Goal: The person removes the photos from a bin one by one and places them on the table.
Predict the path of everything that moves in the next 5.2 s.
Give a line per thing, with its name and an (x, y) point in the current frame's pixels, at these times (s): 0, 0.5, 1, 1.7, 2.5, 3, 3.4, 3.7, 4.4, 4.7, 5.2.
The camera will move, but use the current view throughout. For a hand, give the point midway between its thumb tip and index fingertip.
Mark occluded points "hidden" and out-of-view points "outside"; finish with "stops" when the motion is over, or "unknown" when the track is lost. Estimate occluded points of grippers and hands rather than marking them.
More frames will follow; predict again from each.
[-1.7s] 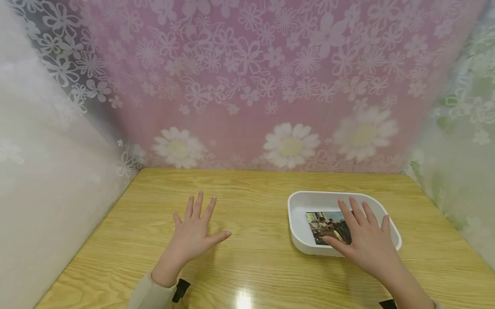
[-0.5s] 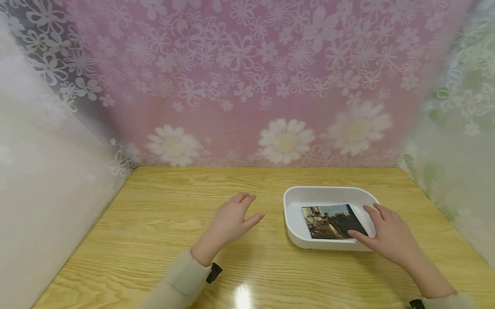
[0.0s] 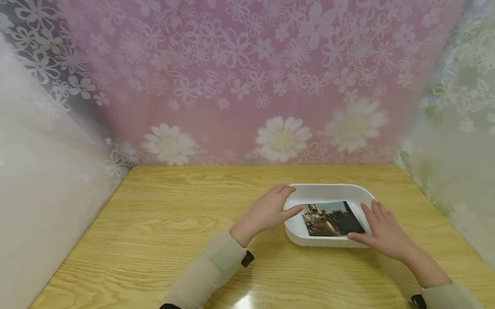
photo of a dock scene with blue sky: (332, 219) (332, 219) (332, 219) (330, 218) (329, 212) (330, 198) (290, 180) (257, 188) (255, 198) (254, 202) (256, 205)
left hand: (304, 197) (326, 198) (326, 217) (321, 223) (324, 208) (318, 187) (275, 186) (250, 194) (247, 211) (250, 215) (249, 216)

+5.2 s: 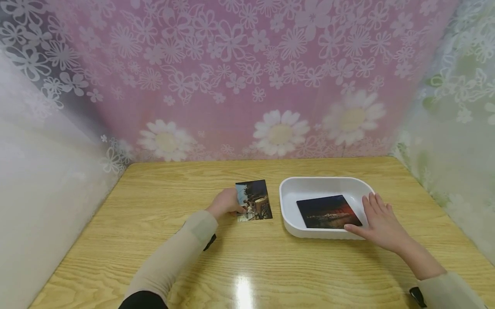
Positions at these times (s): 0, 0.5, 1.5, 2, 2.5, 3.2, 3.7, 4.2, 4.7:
left hand: (247, 211) (281, 181) (335, 197) (331, 212) (326, 217) (329, 199) (328, 198) (326, 198) (326, 191)

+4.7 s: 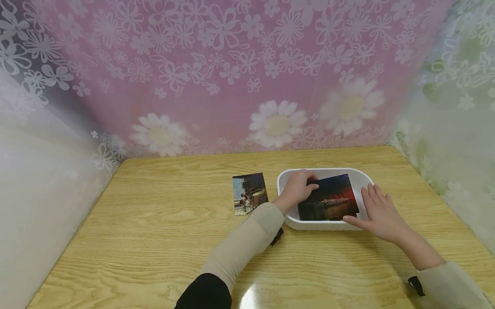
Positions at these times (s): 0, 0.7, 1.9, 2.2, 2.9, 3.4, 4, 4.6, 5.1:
dark photo of a ship with red sky: (327, 198) (291, 160) (208, 194) (209, 199) stops
left hand: (324, 184) (277, 160) (200, 197) (200, 204) (226, 186) (290, 172) (330, 175) (340, 189) (335, 196)

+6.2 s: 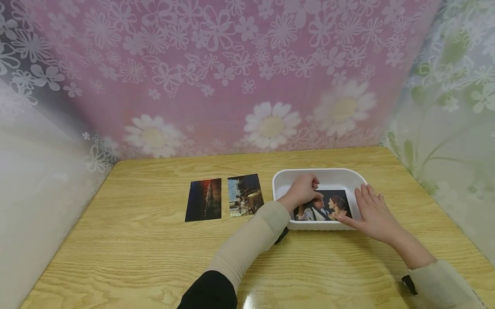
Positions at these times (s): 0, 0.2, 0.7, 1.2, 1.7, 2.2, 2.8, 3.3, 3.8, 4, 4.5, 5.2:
photo of a couple dancing: (322, 206) (321, 205) (320, 204) (322, 198) (322, 177) (257, 169) (173, 188) (159, 195) (159, 199) (158, 202) stops
left hand: (326, 190) (325, 192) (325, 192) (323, 181) (313, 167) (248, 160) (167, 181) (155, 188) (155, 196) (154, 200) (155, 200) (214, 170)

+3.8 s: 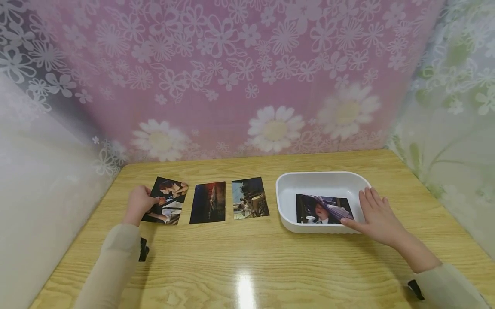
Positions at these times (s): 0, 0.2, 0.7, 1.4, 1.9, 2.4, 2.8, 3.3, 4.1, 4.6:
left hand: (161, 198) (160, 202) (161, 202) (218, 173) (275, 172) (314, 178) (325, 187) (330, 204) (323, 212) (323, 198)

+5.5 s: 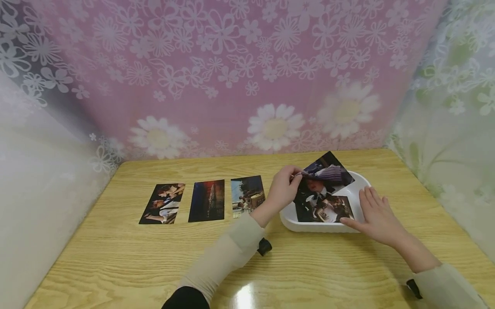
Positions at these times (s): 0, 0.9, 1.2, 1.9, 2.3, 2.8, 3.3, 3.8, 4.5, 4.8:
photo of a woman in a purple hat: (321, 179) (259, 228) (255, 243) (250, 253) (250, 253) (251, 252) (254, 254) stops
left hand: (307, 174) (245, 234) (241, 249) (236, 256) (237, 256) (237, 256) (238, 249) (268, 211) (317, 187) (323, 195)

